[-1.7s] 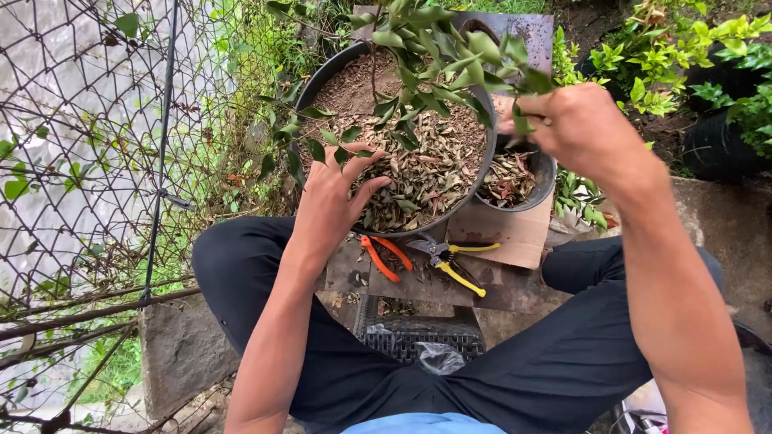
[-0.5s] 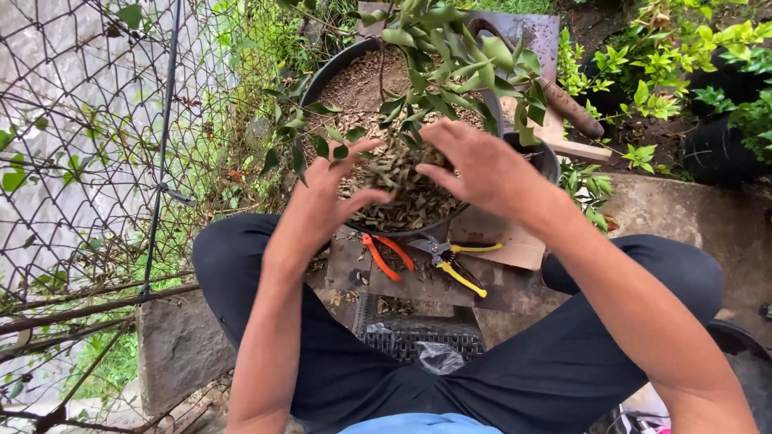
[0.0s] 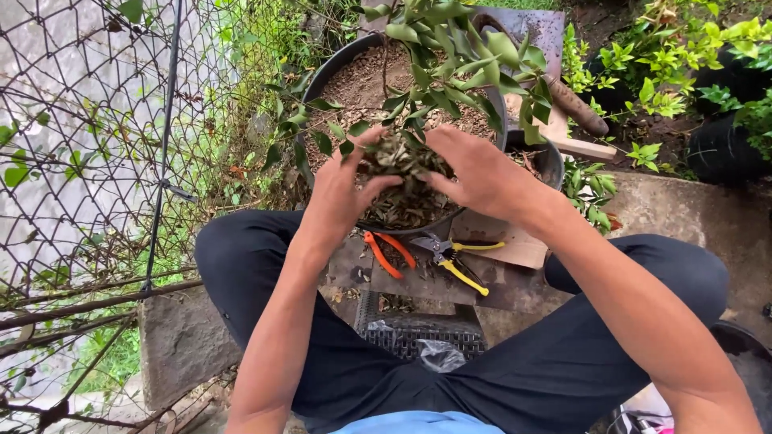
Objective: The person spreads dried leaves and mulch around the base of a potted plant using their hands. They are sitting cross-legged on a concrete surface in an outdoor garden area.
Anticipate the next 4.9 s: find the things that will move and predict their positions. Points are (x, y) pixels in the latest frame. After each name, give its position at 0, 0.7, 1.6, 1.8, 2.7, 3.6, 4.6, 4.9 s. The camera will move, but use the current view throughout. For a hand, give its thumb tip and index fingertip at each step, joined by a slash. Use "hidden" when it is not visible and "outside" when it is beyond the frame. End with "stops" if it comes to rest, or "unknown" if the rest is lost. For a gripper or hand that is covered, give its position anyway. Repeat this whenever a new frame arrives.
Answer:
pile of dried leaf mulch: (398, 166) (405, 176) (404, 174) (403, 165) (404, 168) (420, 176) (429, 182) (431, 174)
left hand: (400, 181)/(382, 126) (395, 219)/(375, 134) (393, 188)/(397, 142) (392, 176)/(381, 155) (389, 178)/(388, 148) (396, 177)/(403, 153) (406, 185)/(406, 162) (409, 184)/(388, 135)
right hand: (430, 173)/(422, 140) (428, 198)/(439, 125) (422, 171)/(421, 137) (415, 171)/(426, 123) (430, 167)/(428, 151) (448, 151)/(447, 138) (450, 154)/(450, 149) (466, 133)/(469, 139)

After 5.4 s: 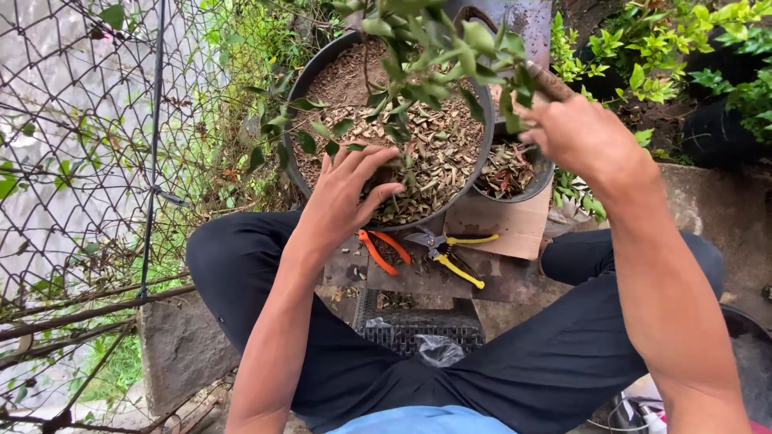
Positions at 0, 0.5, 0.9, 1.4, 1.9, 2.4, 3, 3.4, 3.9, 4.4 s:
pile of dried leaf mulch: (422, 166) (411, 174) (404, 175) (410, 174) (400, 182) (398, 179) (395, 173) (395, 169) (399, 172) (399, 182)
left hand: (403, 191)/(396, 150) (397, 175)/(388, 135) (381, 162)/(368, 127) (384, 154)/(374, 121) (382, 200)/(386, 146) (371, 216)/(343, 160) (388, 203)/(367, 130) (387, 172)/(379, 138) (389, 175)/(387, 139) (387, 195)/(390, 147)
right hand: (533, 135)/(526, 129) (435, 132)/(421, 117) (430, 125)/(422, 127) (468, 138)/(457, 118) (424, 191)/(413, 148) (434, 199)/(429, 123) (419, 184)/(418, 125) (417, 166)/(429, 132) (416, 165)/(424, 144) (415, 176)/(416, 153)

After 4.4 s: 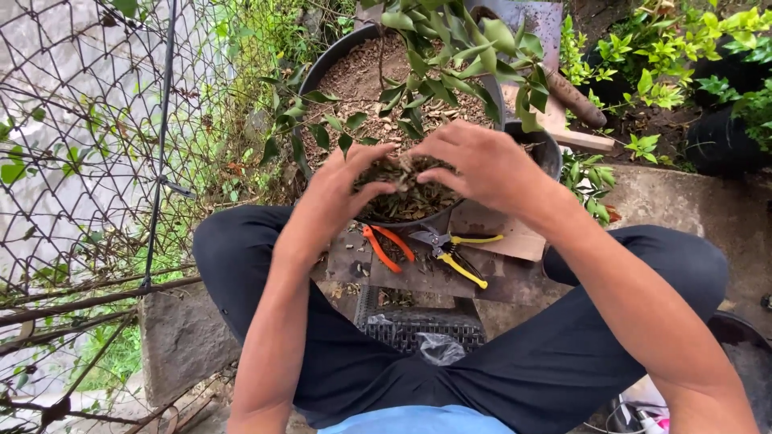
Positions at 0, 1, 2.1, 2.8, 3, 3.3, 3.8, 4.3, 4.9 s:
pile of dried leaf mulch: (404, 178) (403, 178) (409, 174) (413, 169) stops
left hand: (390, 192)/(394, 143) (397, 184)/(399, 145) (394, 172)/(395, 149) (393, 166)/(393, 149) (394, 170)/(395, 151) (394, 170)/(395, 152) (395, 172)/(396, 153) (395, 170)/(395, 149) (400, 177)/(399, 137)
right hand: (419, 173)/(421, 150) (416, 178)/(420, 153) (421, 172)/(431, 158) (440, 152)/(446, 142) (441, 153)/(448, 146) (440, 158)/(446, 148) (444, 150)/(448, 148) (535, 143)/(531, 144) (429, 152)/(438, 108)

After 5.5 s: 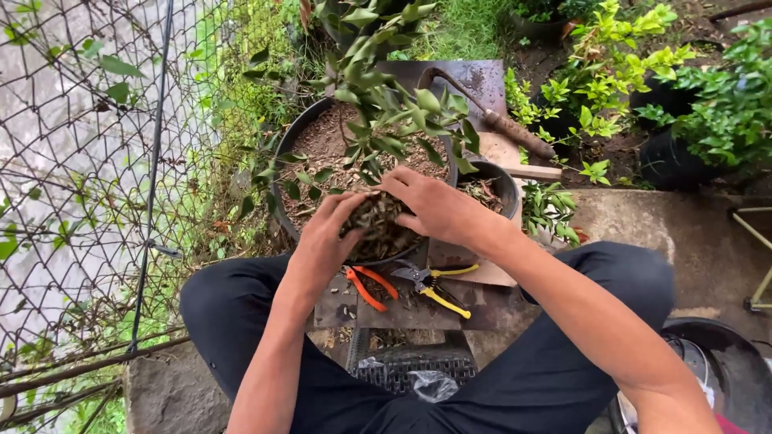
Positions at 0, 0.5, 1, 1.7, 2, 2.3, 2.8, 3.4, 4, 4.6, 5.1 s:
left hand: (364, 230)/(364, 192) (362, 226)/(363, 186) (375, 233)/(364, 184) (359, 213)/(361, 184) (351, 209)/(364, 183) (365, 216)/(366, 186) (370, 226)/(367, 185) (355, 206)/(355, 194) (366, 231)/(357, 196) (360, 216)/(353, 207) (369, 225)/(351, 194)
right hand: (397, 217)/(378, 184) (392, 217)/(377, 187) (399, 219)/(384, 187) (395, 201)/(391, 171) (388, 203)/(384, 190) (379, 237)/(378, 189) (397, 220)/(387, 188) (387, 208)/(391, 175) (384, 220)/(383, 186) (376, 214)/(379, 193) (380, 216)/(383, 188)

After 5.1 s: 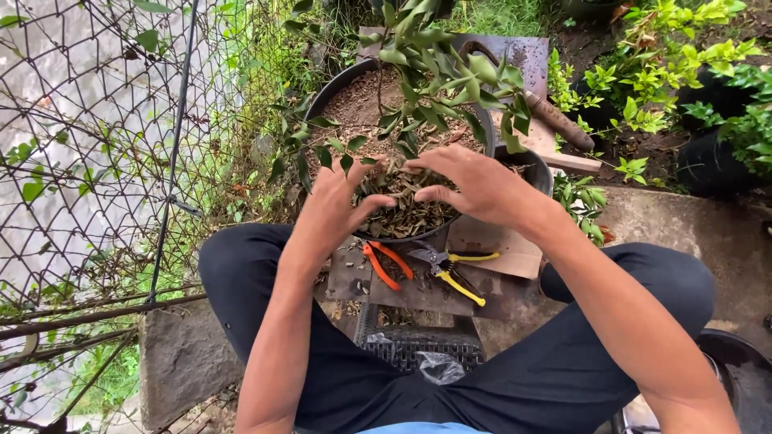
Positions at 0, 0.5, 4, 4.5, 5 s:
left hand: (393, 201)/(375, 166) (379, 212)/(373, 167) unknown
right hand: (407, 192)/(411, 162) (407, 195)/(407, 164) (413, 225)/(419, 170) (407, 215)/(409, 160) (428, 222)/(420, 168)

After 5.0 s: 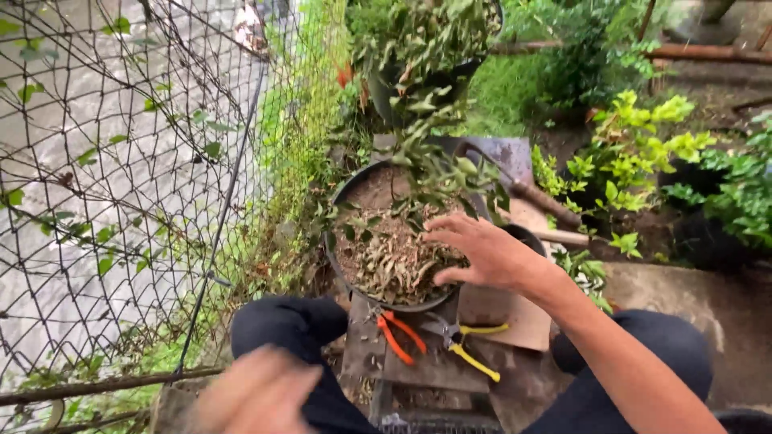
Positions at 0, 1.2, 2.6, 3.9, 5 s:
pile of dried leaf mulch: (398, 263) (417, 250) (413, 260) stops
left hand: (333, 359)/(335, 330) (405, 265)/(403, 221) (413, 279)/(406, 227) (396, 251)/(402, 214) (409, 258)/(410, 235)
right hand: (434, 284)/(425, 238) (442, 244)/(431, 226) (426, 258)/(416, 225) (440, 241)/(426, 226) (431, 249)/(426, 237)

